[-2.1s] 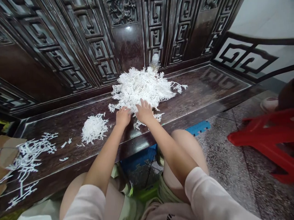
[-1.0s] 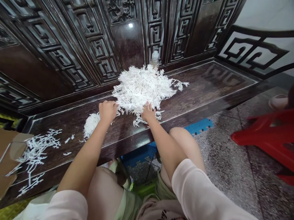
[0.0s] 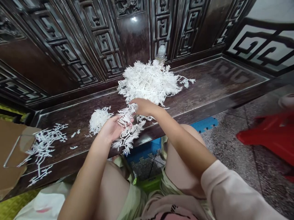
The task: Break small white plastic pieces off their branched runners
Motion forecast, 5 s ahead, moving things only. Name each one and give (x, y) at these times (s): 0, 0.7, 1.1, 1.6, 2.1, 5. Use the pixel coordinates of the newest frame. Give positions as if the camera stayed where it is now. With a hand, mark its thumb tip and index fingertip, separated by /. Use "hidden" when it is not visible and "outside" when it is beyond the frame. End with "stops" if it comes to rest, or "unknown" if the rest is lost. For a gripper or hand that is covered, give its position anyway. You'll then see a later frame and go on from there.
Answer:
white branched plastic runner bunch: (129, 128) (137, 115) (138, 117) (138, 114) (135, 117) hidden
left hand: (123, 116)/(130, 116) (133, 119)/(129, 125) (130, 117)/(131, 117) (129, 115)/(131, 119) (125, 115)/(126, 121) unknown
right hand: (134, 114)/(133, 105) (145, 103)/(146, 106) (143, 104)/(144, 102) (139, 104)/(135, 107) (143, 97)/(142, 103) (149, 113)/(155, 98)

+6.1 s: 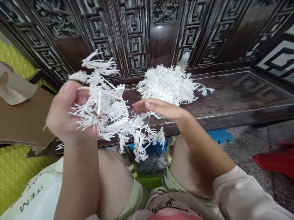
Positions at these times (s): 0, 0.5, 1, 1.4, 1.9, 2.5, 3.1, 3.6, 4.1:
white branched plastic runner bunch: (113, 113) (155, 101) (157, 88) (156, 86) (150, 109) (147, 115) (146, 117) (157, 107) (149, 116)
small white plastic sprig: hidden hidden hidden hidden hidden hidden (139, 106) (106, 99) hidden
left hand: (67, 86)/(81, 102) (134, 79)/(134, 78) (158, 113)/(153, 108) (169, 114)/(161, 110) (147, 109)/(145, 112) (148, 115)/(144, 118) (139, 104)/(140, 113) (109, 99)/(112, 106) (121, 107)/(121, 112)
right hand: (144, 104)/(132, 106) (163, 90)/(153, 97) (177, 67)/(163, 71) (171, 64)/(158, 65) (149, 93)/(149, 98) (142, 109)/(144, 114) (145, 105)/(149, 111) (170, 91)/(172, 97) (149, 104)/(150, 107)

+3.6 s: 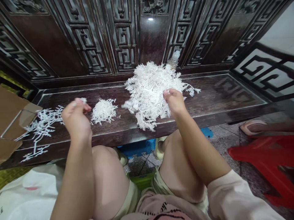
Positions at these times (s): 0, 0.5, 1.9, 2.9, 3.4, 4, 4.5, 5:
white branched plastic runner bunch: (147, 109) (138, 120) (149, 111) (147, 118) (151, 114) (142, 117) (142, 117) (144, 119)
left hand: (88, 100)/(93, 109) (107, 107)/(107, 113) (129, 107)/(129, 113) (142, 108)/(140, 116) (139, 111)/(138, 119) (109, 108)/(110, 108) (109, 103)/(109, 101) (142, 112)/(139, 110)
right hand: (161, 92)/(162, 98) (138, 106)/(139, 109) (157, 94)/(158, 93) (142, 102)/(143, 104) (153, 95)/(155, 97) (146, 99)/(147, 101) (142, 102)/(143, 105) (139, 103)/(142, 105)

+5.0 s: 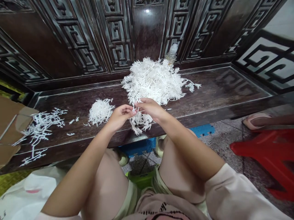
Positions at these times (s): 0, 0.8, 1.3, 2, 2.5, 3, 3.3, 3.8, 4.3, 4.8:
white branched plastic runner bunch: (140, 119) (141, 118) (140, 120) (139, 119) (139, 120) (140, 119) (139, 120) (143, 113) (139, 120) (139, 121)
left hand: (137, 112)/(134, 110) (135, 109)/(132, 113) (135, 113)/(138, 104) (133, 111)/(135, 112) (135, 116)/(134, 114) (134, 115)/(134, 116) (133, 113)/(131, 119) (109, 107)/(108, 114) (128, 110)/(131, 108) (135, 109)/(134, 112)
right hand: (134, 103)/(137, 105) (137, 99)/(139, 103) (135, 103)/(137, 102) (135, 115)/(134, 107) (134, 115)/(134, 108) (135, 114)/(134, 107) (135, 116)/(134, 105) (148, 107)/(148, 94) (135, 112)/(136, 106) (136, 114)/(133, 104)

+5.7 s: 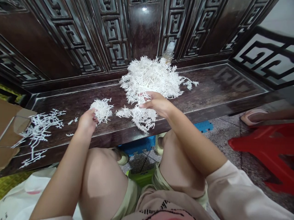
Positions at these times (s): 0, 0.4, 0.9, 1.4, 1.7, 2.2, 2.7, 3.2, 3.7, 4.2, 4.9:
white branched plastic runner bunch: (140, 115) (138, 118) (137, 118) (137, 119) (136, 119) (140, 118) (140, 119) (139, 121) (140, 118) (136, 121) (134, 124)
right hand: (141, 108)/(138, 96) (137, 109)/(137, 100) (137, 110)/(137, 105) (137, 111)/(137, 104) (136, 111)/(137, 104) (136, 108)/(137, 103) (135, 110)/(135, 104) (137, 113)/(133, 106) (137, 110)/(132, 99) (138, 105)/(141, 94) (126, 112)/(127, 113)

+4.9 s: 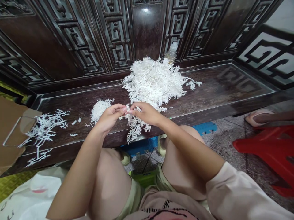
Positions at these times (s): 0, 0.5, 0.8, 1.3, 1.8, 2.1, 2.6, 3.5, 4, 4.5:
white branched plastic runner bunch: (137, 124) (139, 126) (139, 126) (139, 125) (143, 123) (143, 124) (143, 125) (144, 126) (144, 126) (140, 124)
left hand: (128, 109)/(128, 109) (130, 111)/(129, 113) (132, 111)/(129, 118) (132, 111)/(129, 118) (125, 107)/(128, 110) (132, 108)/(130, 116) (132, 111)/(128, 117) (126, 107)/(127, 113) (130, 108)/(130, 116) (94, 107)/(96, 110)
right hand: (129, 112)/(130, 113) (130, 111)/(133, 116) (131, 111)/(133, 117) (132, 111)/(137, 115) (140, 102)/(139, 107) (133, 107)/(135, 113) (134, 109)/(137, 113) (131, 109)/(133, 115) (131, 109)/(132, 115) (140, 107)/(141, 112)

